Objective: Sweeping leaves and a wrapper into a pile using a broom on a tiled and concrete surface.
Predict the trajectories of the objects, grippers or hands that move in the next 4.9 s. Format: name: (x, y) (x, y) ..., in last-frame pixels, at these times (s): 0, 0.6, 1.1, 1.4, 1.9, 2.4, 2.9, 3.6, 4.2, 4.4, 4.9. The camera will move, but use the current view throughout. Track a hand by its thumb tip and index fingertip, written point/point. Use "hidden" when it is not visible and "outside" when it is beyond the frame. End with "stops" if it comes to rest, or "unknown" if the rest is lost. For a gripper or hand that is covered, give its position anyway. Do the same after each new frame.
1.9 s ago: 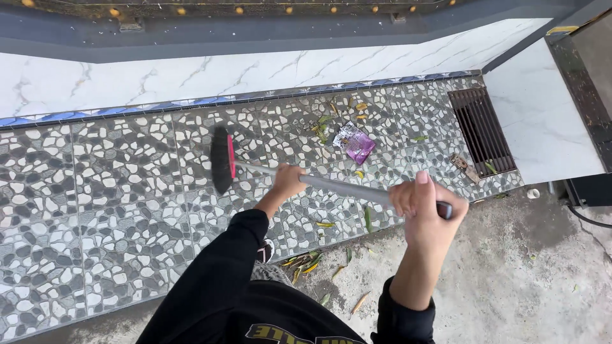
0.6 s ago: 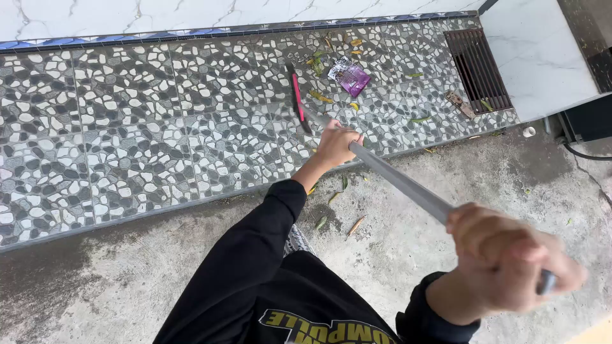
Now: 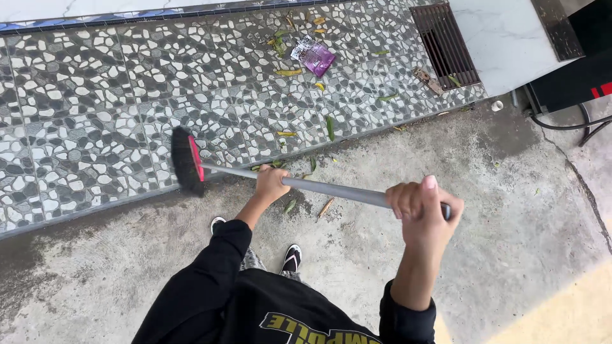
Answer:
broom with grey handle and red-black head: (289, 182) (259, 215) (348, 228) (316, 274) (322, 304) (343, 342) (440, 283) (442, 293) (434, 289) (397, 278) (519, 286)
bunch of yellow and green leaves: (273, 166) (273, 166) (290, 224) (283, 170) (283, 170) (283, 170) (400, 254) (356, 157) stops
left hand: (286, 180)/(284, 185) (249, 204)/(252, 202) (339, 204)/(339, 212) (308, 237)/(312, 244) (308, 259)/(312, 262) (315, 289)/(309, 299) (396, 253)/(397, 256) (392, 268)/(391, 272) (381, 258)/(383, 261) (358, 255)/(355, 249) (459, 251)/(464, 260)
right hand: (425, 179)/(408, 216) (407, 196)/(395, 226) (531, 296)/(517, 312) (576, 343)/outside outside outside outside outside outside (546, 299)/(536, 324) outside

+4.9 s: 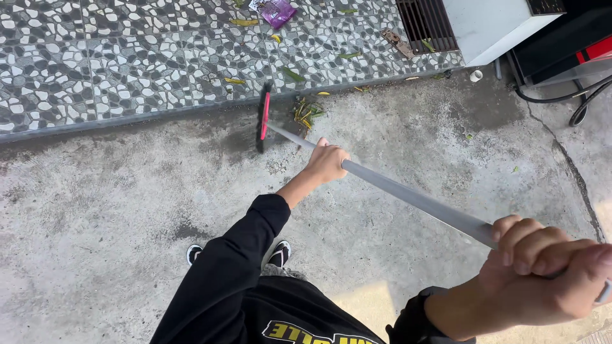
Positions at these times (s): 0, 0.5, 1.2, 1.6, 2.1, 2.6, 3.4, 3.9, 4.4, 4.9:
broom with grey handle and red-black head: (348, 165) (307, 151) (236, 85) (293, 46) outside outside outside outside outside outside
purple and white wrapper: (274, 11) (274, 11) (274, 11) (274, 11) (274, 11) (274, 11) outside outside outside outside
left hand: (337, 163)/(339, 172) (298, 153)/(299, 157) (238, 98)/(237, 101) (301, 81)/(300, 85) (262, 5)/(262, 0) outside outside outside outside outside
right hand: (587, 241)/(528, 269) (418, 143)/(401, 180) (351, 69)/(331, 99) outside/(355, 36) outside outside outside outside outside outside

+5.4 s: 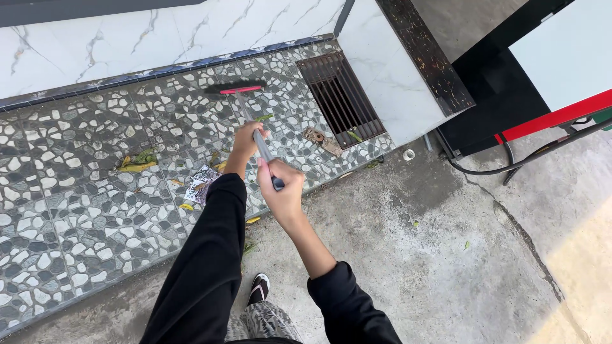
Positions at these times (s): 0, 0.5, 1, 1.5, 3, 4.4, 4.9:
broom with grey handle and red-black head: (257, 137) (257, 167) (166, 212) (55, 232) (105, 296) (346, 247) (403, 283)
left hand: (270, 132)/(265, 133) (270, 153)/(258, 166) (194, 185)/(187, 198) (108, 192)/(103, 205) (145, 236)/(140, 247) (336, 215)/(328, 225) (382, 249)/(373, 257)
right hand: (264, 159)/(273, 188) (311, 225)/(303, 264) (169, 264)/(188, 305) (25, 330)/outside outside outside outside

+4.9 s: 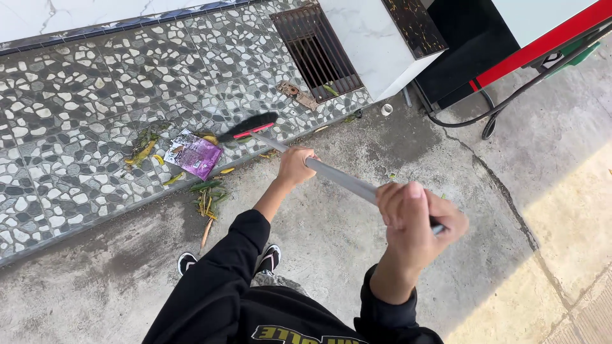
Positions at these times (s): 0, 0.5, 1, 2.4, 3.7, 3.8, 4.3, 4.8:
broom with grey handle and red-black head: (312, 163) (227, 143) (209, 232) (177, 335) (362, 281) (379, 283) (412, 261) (419, 143)
purple and white wrapper: (193, 154) (193, 154) (137, 246) (131, 306) (232, 201) stops
bunch of yellow and green leaves: (208, 199) (208, 199) (208, 199) (186, 220) (193, 202) stops
left hand: (317, 160)/(308, 167) (236, 132)/(231, 137) (232, 194)/(231, 202) (216, 264)/(208, 278) (345, 241)/(342, 247) (358, 241)/(355, 247) (386, 228)/(380, 236) (402, 137)/(394, 139)
right hand: (412, 187)/(399, 232) (256, 183)/(258, 212) outside outside outside outside outside (473, 179)/(469, 201)

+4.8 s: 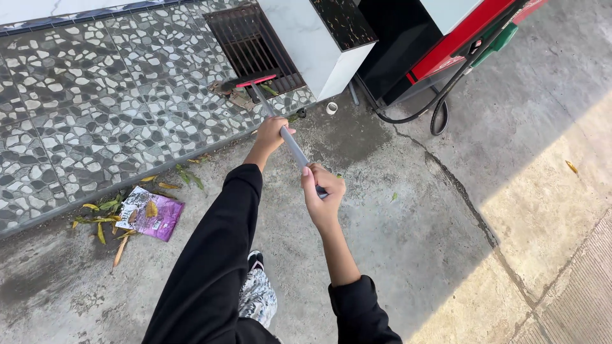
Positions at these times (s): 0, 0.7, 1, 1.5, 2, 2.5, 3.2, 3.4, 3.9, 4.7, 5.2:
broom with grey handle and red-black head: (285, 134) (329, 110) (345, 138) (365, 135) (403, 152) (390, 165) (348, 239) (242, 292) (61, 323) (72, 329) (114, 326)
left hand: (293, 131)/(284, 134) (331, 114)/(325, 119) (340, 140)/(332, 145) (356, 132)/(350, 132) (385, 142)/(377, 151) (371, 159)/(366, 170) (322, 204)/(317, 215) (233, 247)/(227, 258) (106, 285)/(106, 283) (122, 275)/(121, 292) (154, 266)/(161, 275)
right hand: (305, 169)/(308, 197) (380, 134)/(368, 159) (400, 152)/(398, 184) (424, 160)/(421, 188) (527, 192)/(516, 223) (517, 182)/(514, 216) (553, 302)/(543, 306) (419, 329)/(420, 331) outside (110, 314)/outside (223, 340)/outside

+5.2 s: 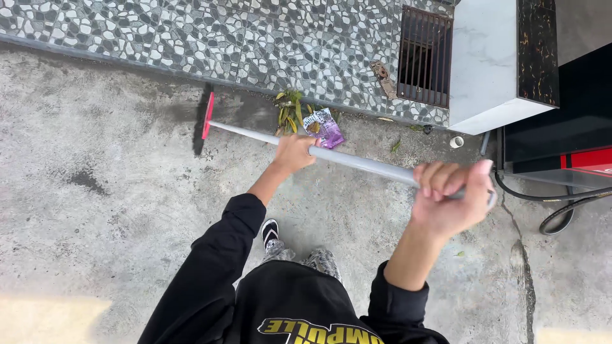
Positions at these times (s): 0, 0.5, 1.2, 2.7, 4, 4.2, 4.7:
broom with grey handle and red-black head: (316, 151) (388, 175) (413, 194) (385, 153) (588, 189) outside (596, 223)
purple and white wrapper: (323, 129) (351, 137) (340, 142) stops
bunch of yellow and green leaves: (290, 111) (308, 114) (339, 129) (373, 120) (502, 147) (522, 156) (522, 156)
left hand: (317, 144)/(313, 154) (372, 175)/(374, 175) (389, 188)/(389, 191) (362, 155)/(362, 156) (547, 181)/(531, 182) (583, 204)/(563, 203) (552, 210)/(539, 216)
right hand: (479, 170)/(448, 198) (534, 218)/(499, 237) (557, 240)/(528, 257) (502, 171)/(483, 191) outside outside outside

